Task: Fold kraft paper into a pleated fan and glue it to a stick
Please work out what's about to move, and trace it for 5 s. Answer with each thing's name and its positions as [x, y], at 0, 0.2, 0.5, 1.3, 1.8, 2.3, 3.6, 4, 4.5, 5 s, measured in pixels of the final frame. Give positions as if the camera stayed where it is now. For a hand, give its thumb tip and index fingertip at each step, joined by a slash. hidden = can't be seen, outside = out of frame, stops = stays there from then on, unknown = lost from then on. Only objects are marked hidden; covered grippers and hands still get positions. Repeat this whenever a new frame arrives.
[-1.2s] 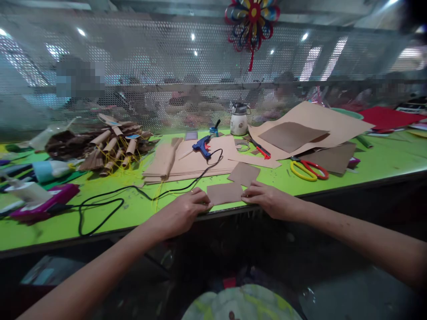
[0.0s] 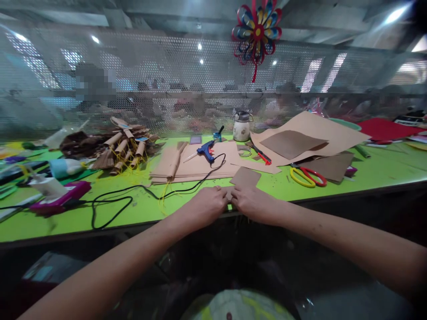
small brown kraft paper sheet: [229, 196] [229, 192] [228, 207] [225, 209] [224, 209] [224, 210] [225, 212] [226, 214] [224, 208] [225, 211]
left hand: [224, 205]/[225, 205] [220, 191]/[220, 195] [216, 194]/[220, 196] [220, 198]/[220, 203] [215, 202]/[217, 205] unknown
right hand: [238, 204]/[238, 208] [239, 190]/[236, 195] [234, 193]/[230, 196] [229, 198]/[231, 203] [235, 201]/[236, 203] [242, 203]/[236, 205] [231, 202]/[233, 207] [234, 206]/[232, 208] [227, 199]/[225, 200] [232, 202]/[234, 202]

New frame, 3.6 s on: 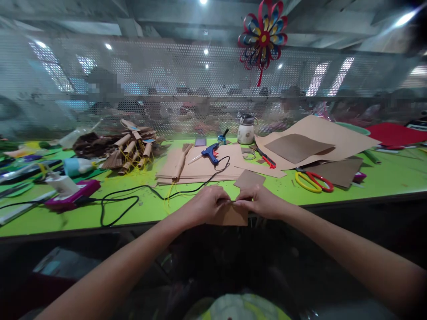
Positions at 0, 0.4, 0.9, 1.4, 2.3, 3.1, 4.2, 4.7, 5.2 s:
small brown kraft paper sheet: [229, 214] [230, 216] [228, 210] [229, 213] [228, 182] [232, 200] stops
left hand: [229, 203]/[230, 205] [222, 206]/[222, 210] [221, 200]/[225, 202] [220, 203]/[218, 206] [212, 186]/[217, 187] [222, 208]/[225, 212] [217, 202]/[218, 205] [218, 203]/[218, 205] [220, 201]/[217, 205]
right hand: [235, 204]/[237, 209] [238, 208]/[236, 210] [231, 201]/[229, 202] [236, 204]/[238, 204] [246, 183]/[244, 187] [244, 207]/[235, 210] [239, 203]/[239, 205] [240, 203]/[239, 205] [241, 204]/[243, 207]

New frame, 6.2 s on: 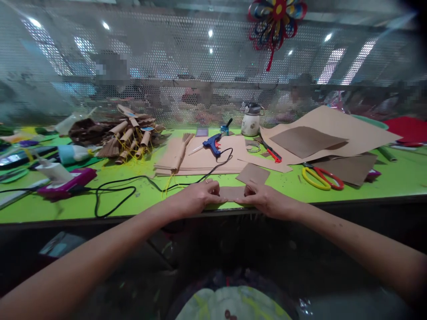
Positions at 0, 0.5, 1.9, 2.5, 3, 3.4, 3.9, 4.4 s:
small brown kraft paper sheet: [231, 194] [228, 194] [225, 207] [224, 207] [226, 207] [223, 206] stops
left hand: [213, 201]/[230, 203] [205, 205]/[219, 206] [216, 195]/[221, 199] [222, 197]/[222, 199] [217, 197]/[219, 203] [204, 203]/[207, 209] [201, 203]/[207, 206] [222, 187]/[213, 198]
right hand: [249, 202]/[234, 203] [263, 205]/[244, 204] [237, 196]/[232, 199] [229, 197]/[229, 200] [233, 199]/[237, 203] [232, 202]/[238, 202] [236, 204]/[238, 206] [240, 204]/[239, 203]

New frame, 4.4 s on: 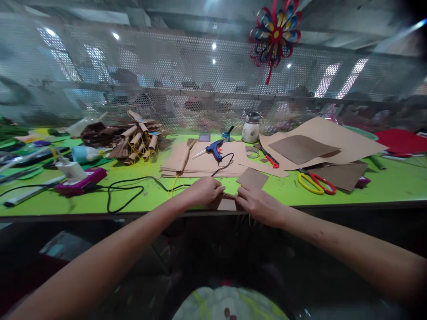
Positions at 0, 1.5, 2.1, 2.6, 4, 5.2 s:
left hand: [225, 188]/[216, 197] [224, 197]/[219, 204] [226, 197]/[222, 204] [227, 199]/[223, 206] [209, 198]/[211, 204] [220, 200]/[222, 203]
right hand: [241, 203]/[240, 203] [238, 196]/[233, 197] [230, 196]/[229, 198] [236, 198]/[236, 199] [241, 200]/[237, 201] [241, 201]/[234, 204]

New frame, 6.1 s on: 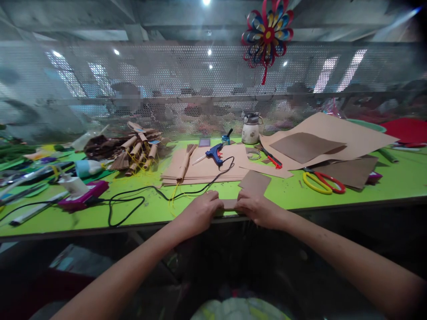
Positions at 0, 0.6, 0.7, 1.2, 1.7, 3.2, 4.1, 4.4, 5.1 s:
left hand: [218, 208]/[220, 214] [219, 206]/[220, 210] [220, 206]/[219, 210] [219, 206]/[220, 208] [219, 205]/[217, 208] [215, 208]/[225, 211] [202, 215]/[218, 215] [218, 212]/[219, 214] [212, 198]/[223, 201]
right hand: [240, 208]/[237, 215] [241, 207]/[239, 211] [241, 206]/[239, 209] [244, 206]/[241, 209] [244, 207]/[243, 209] [243, 206]/[231, 210] [259, 212]/[244, 215] [242, 211]/[242, 213] [241, 197]/[233, 200]

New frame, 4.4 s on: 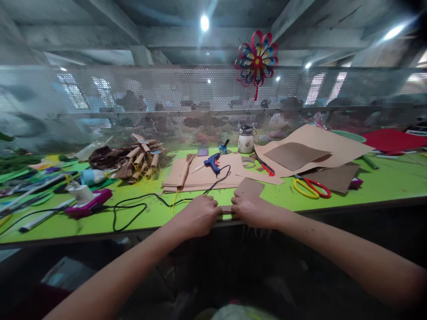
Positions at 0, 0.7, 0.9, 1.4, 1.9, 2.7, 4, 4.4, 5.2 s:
small brown kraft paper sheet: [226, 210] [221, 207] [225, 216] [224, 216] [224, 216] [224, 215] [229, 215] [228, 212] [221, 217]
left hand: [215, 216]/[216, 218] [210, 203]/[219, 205] [213, 211]/[223, 212] [219, 212]/[220, 212] [215, 212]/[217, 216] [214, 212]/[214, 218] [221, 210]/[223, 212] [221, 212]/[221, 212] [212, 215]/[212, 221]
right hand: [238, 215]/[238, 216] [235, 201]/[229, 204] [233, 209]/[226, 210] [227, 211]/[225, 215] [231, 210]/[233, 215] [233, 213]/[236, 213] [244, 220]/[236, 217] [239, 213]/[235, 213] [229, 216]/[228, 219]

